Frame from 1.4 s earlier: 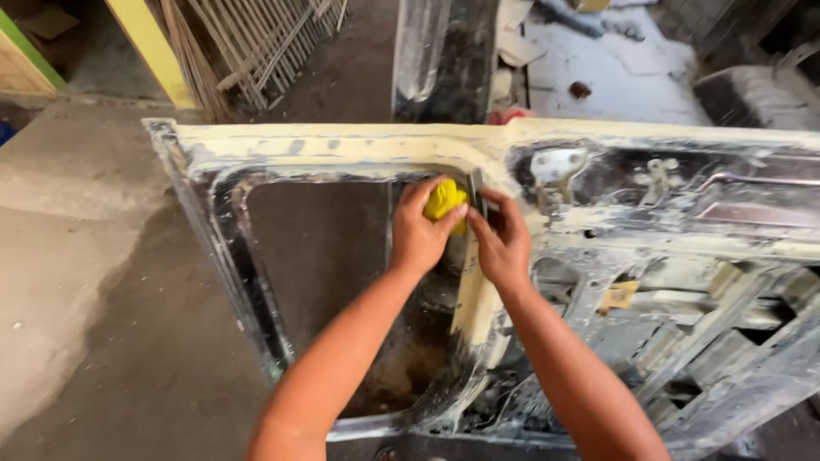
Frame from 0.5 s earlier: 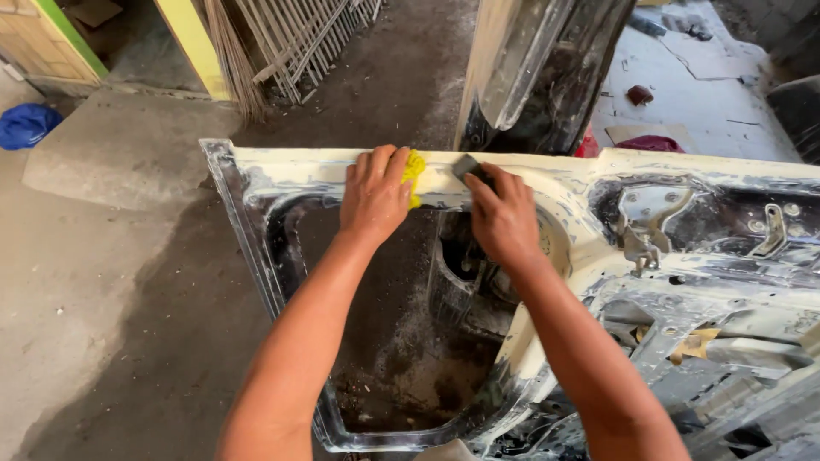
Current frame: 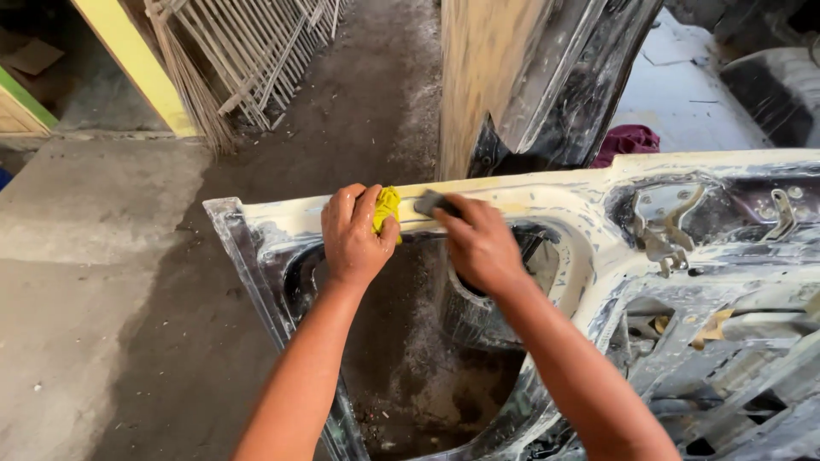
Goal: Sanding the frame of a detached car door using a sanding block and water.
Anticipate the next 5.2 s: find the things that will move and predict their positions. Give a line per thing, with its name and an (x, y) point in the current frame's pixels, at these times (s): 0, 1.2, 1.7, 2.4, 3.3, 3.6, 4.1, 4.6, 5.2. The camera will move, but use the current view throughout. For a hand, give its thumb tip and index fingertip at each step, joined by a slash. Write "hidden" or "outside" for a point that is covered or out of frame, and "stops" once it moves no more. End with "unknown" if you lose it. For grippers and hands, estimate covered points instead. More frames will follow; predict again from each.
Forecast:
yellow cloth: (386, 209) (267, 206) (264, 207) (263, 204) (273, 204) (271, 205) (269, 206) (220, 217) (196, 227)
dark grey sanding block: (434, 205) (417, 194) (420, 194) (311, 206) (449, 192) (305, 211) (319, 185) (316, 186) (370, 195)
left hand: (388, 216)/(376, 188) (267, 209)/(255, 184) (271, 207)/(254, 186) (268, 203)/(252, 183) (278, 206)/(264, 185) (275, 207)/(260, 186) (272, 207)/(258, 187) (225, 210)/(199, 198) (213, 222)/(188, 203)
right hand: (455, 228)/(438, 204) (436, 218)/(421, 198) (441, 218)/(424, 197) (335, 234)/(315, 210) (448, 223)/(439, 199) (316, 230)/(308, 210) (337, 201)/(324, 191) (327, 200)/(319, 195) (379, 210)/(372, 198)

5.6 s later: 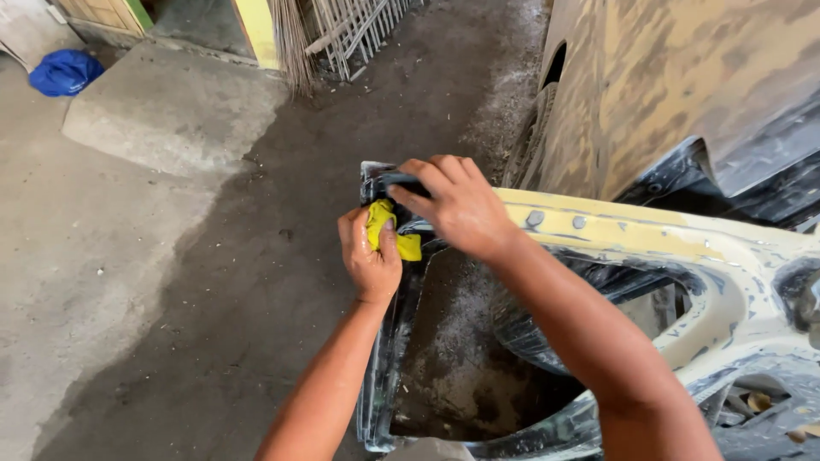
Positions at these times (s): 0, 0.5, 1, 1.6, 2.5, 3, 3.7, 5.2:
dark grey sanding block: (402, 186) (420, 191) (434, 197) (414, 190) (429, 202) (401, 193) (426, 207) (433, 211)
right hand: (424, 210)/(395, 187) (442, 220)/(412, 193) (442, 219)/(418, 194) (428, 223)/(404, 193) (438, 231)/(414, 202) (426, 224)/(401, 197) (440, 232)/(414, 206) (446, 235)/(419, 208)

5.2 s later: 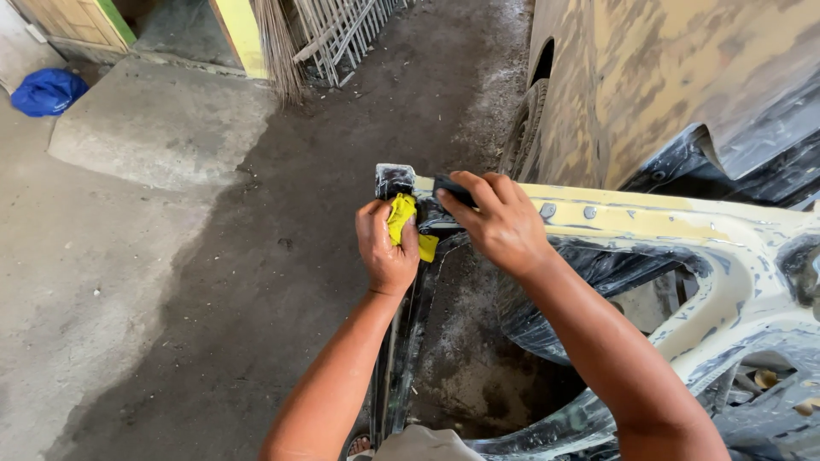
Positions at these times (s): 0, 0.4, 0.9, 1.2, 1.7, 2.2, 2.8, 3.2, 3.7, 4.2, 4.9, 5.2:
yellow cloth: (405, 223) (402, 221) (398, 221) (398, 223) (396, 226) (398, 222) (397, 223) (397, 222) (592, 204) (436, 197) stops
dark grey sanding block: (450, 191) (445, 189) (436, 184) (430, 184) (402, 186) (445, 205) (484, 203) (435, 201) (610, 211) (471, 205) (563, 209) (473, 204)
left hand: (410, 217)/(393, 200) (407, 216)/(391, 199) (403, 215)/(387, 200) (403, 216)/(386, 202) (402, 218)/(385, 203) (405, 217)/(386, 203) (404, 219)/(386, 204) (402, 218)/(385, 204) (569, 205)/(568, 194) (442, 192)/(427, 174) stops
right hand: (463, 214)/(436, 188) (458, 215)/(433, 188) (452, 211)/(425, 187) (450, 210)/(420, 189) (428, 214)/(401, 189) (460, 227)/(438, 198) (504, 232)/(480, 201) (461, 231)/(435, 199) (605, 238)/(602, 211) (486, 227)/(476, 201) (561, 229)/(546, 205) (489, 225)/(468, 199)

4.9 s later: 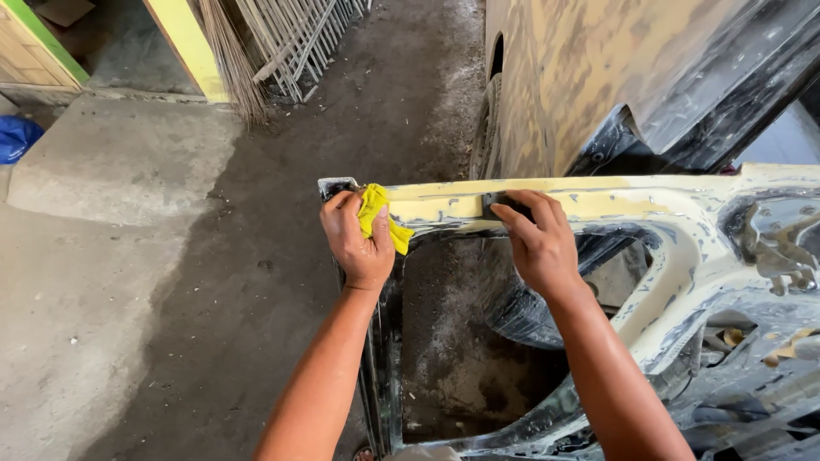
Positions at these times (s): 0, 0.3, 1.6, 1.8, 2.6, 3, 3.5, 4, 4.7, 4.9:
yellow cloth: (378, 214) (378, 211) (376, 215) (379, 214) (376, 216) (375, 216) (371, 216) (364, 218) stops
dark grey sanding block: (502, 206) (414, 210) (471, 185) (394, 177) (476, 187) (451, 183) (444, 184) (425, 178) (442, 179) (377, 183)
left hand: (384, 203)/(363, 190) (385, 204)/(364, 190) (383, 205)/(363, 190) (384, 208)/(363, 190) (384, 209)/(363, 190) (382, 210)/(362, 192) (376, 210)/(356, 194) (368, 212)/(348, 197) stops
right hand: (504, 225)/(485, 204) (434, 229)/(409, 206) (475, 197)/(465, 183) (409, 195)/(397, 181) (483, 201)/(474, 186) (461, 202)/(449, 189) (454, 200)/(441, 186) (433, 195)/(423, 180) (448, 196)/(437, 184) (390, 201)/(374, 189)

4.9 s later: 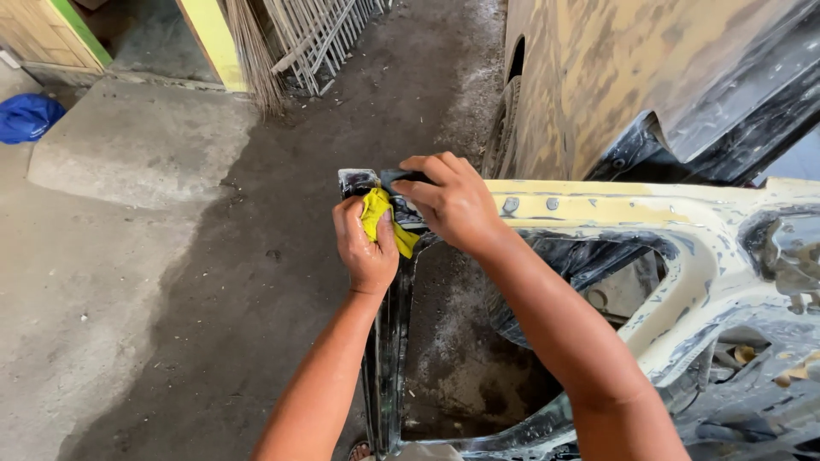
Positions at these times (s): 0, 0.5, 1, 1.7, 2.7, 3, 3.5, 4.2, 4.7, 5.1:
yellow cloth: (381, 216) (381, 219) (554, 205) (478, 189) (447, 192) (442, 190) stops
dark grey sanding block: (400, 182) (406, 193) (569, 199) (584, 207) (522, 211) (568, 206) (526, 213) (559, 205) (572, 198) (522, 191)
left hand: (386, 210)/(367, 197) (386, 213)/(367, 200) (540, 214)/(533, 197) (472, 188)/(472, 168) (451, 184)/(437, 168) (449, 185)/(432, 169) stops
right hand: (412, 200)/(397, 187) (429, 211)/(404, 192) (567, 222)/(572, 200) (591, 224)/(589, 203) (547, 245)/(528, 210) (560, 240)/(567, 210) (541, 233)/(525, 208) (562, 228)/(561, 200) (586, 219)/(577, 190) (535, 192)/(530, 168)

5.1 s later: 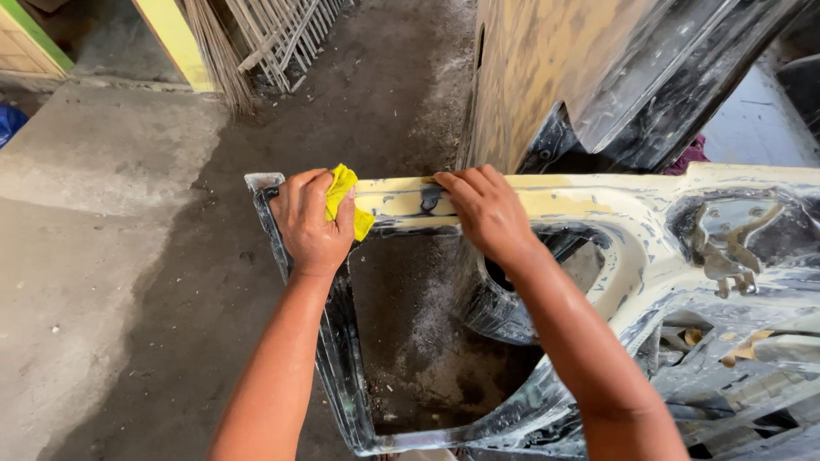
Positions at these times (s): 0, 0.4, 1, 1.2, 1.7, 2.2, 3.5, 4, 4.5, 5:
yellow cloth: (345, 196) (342, 198) (343, 199) (344, 200) (319, 206) (318, 208) (480, 191) (315, 204) (349, 190) (354, 191)
dark grey sanding block: (436, 195) (426, 186) (406, 183) (478, 183) (464, 180) (423, 185) (507, 182) (432, 203) (460, 199) (422, 203)
left hand: (354, 189)/(332, 175) (351, 188)/(330, 176) (350, 193)/(330, 178) (352, 192)/(330, 177) (326, 197)/(301, 186) (327, 200)/(302, 188) (468, 201)/(469, 183) (322, 202)/(300, 186) (355, 191)/(339, 171) (356, 193)/(342, 175)
right hand: (449, 195)/(441, 171) (441, 183)/(434, 167) (416, 182)/(407, 165) (490, 182)/(482, 165) (470, 181)/(465, 164) (428, 187)/(420, 168) (512, 185)/(511, 169) (460, 219)/(443, 204) (471, 216)/(463, 202) (443, 221)/(427, 205)

